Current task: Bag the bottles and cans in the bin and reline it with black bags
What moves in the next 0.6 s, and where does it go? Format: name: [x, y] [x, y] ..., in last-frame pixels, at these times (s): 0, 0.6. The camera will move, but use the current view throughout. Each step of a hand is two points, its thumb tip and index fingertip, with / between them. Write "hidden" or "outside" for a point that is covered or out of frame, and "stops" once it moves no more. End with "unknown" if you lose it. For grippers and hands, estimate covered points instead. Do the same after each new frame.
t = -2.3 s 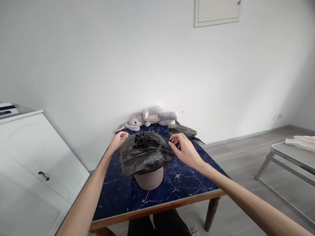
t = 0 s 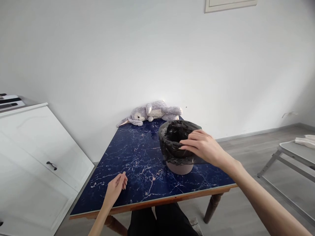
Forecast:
black plastic bin liner: [177, 140] [199, 135]
small mauve waste bin: [179, 151] [195, 144]
right hand: [182, 146]/[179, 144] [190, 157]/[184, 150]

